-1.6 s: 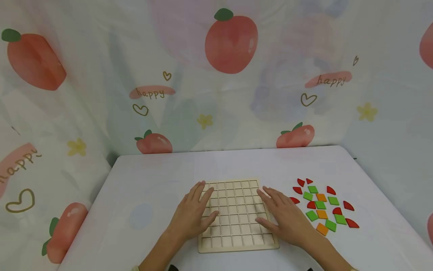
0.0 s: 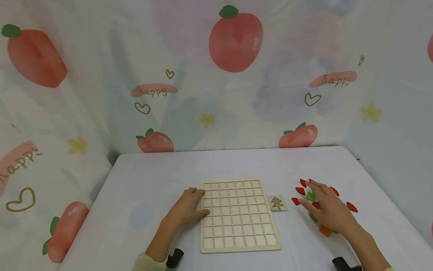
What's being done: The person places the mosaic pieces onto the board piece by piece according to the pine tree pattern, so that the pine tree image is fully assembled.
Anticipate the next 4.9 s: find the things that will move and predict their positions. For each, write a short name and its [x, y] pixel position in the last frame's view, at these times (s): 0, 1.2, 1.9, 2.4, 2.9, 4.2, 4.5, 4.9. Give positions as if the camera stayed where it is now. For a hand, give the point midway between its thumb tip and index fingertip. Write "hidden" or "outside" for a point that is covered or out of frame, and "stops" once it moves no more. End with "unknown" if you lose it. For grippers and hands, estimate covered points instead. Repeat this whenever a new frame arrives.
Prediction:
small red triangle piece: [311, 180] [312, 181] [312, 181] [311, 181] [308, 180] [269, 183] [260, 184] [248, 186]
right hand: [309, 192] [317, 182] [318, 182] [317, 184] [313, 183] [277, 185] [267, 186] [255, 187]

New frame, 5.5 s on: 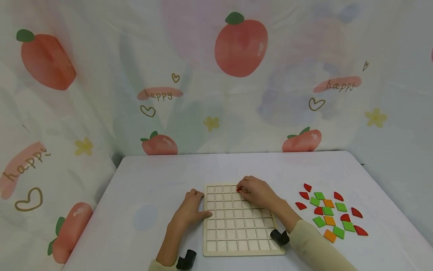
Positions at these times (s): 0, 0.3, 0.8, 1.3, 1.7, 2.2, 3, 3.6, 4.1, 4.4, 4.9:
right hand: [246, 190] [243, 190] [242, 191] [246, 193] [259, 190] [274, 188] [297, 194] [313, 200] [320, 204] stops

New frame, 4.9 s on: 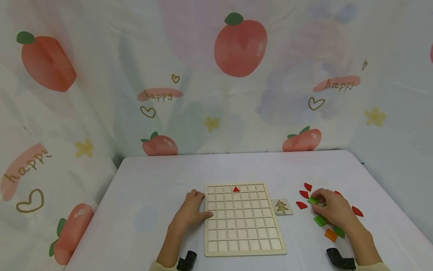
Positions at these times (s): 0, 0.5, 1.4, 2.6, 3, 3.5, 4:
green square piece: [313, 201] [312, 200] [286, 199] [251, 202] [245, 202] [239, 199] [236, 196]
right hand: [318, 202] [318, 202] [293, 201] [259, 202] [252, 201] [246, 199] [244, 198]

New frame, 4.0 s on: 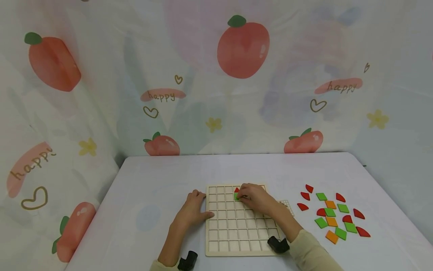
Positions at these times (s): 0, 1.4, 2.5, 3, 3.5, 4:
right hand: [245, 199] [273, 194] [303, 191] [308, 199] [305, 207] [304, 207]

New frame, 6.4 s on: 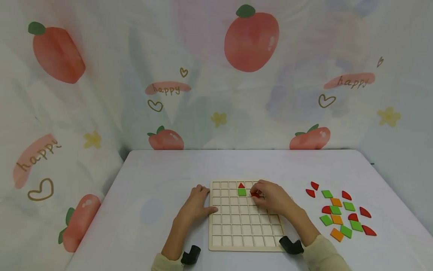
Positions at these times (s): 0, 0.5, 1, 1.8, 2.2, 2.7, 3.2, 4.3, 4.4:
right hand: [260, 196] [254, 194] [257, 195] [283, 192] [296, 189] [310, 189] [316, 192] [310, 197] [310, 198]

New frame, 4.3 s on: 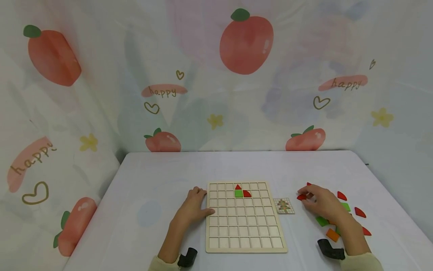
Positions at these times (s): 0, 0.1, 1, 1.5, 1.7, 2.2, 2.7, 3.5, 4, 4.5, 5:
red quarter-circle piece: [302, 197] [302, 196] [290, 195] [280, 196] [275, 197] [259, 195] [250, 195] [236, 195] [231, 195] stops
right hand: [306, 198] [307, 199] [296, 197] [286, 199] [280, 198] [266, 196] [257, 197] [243, 196] [240, 196] [238, 196] [244, 196]

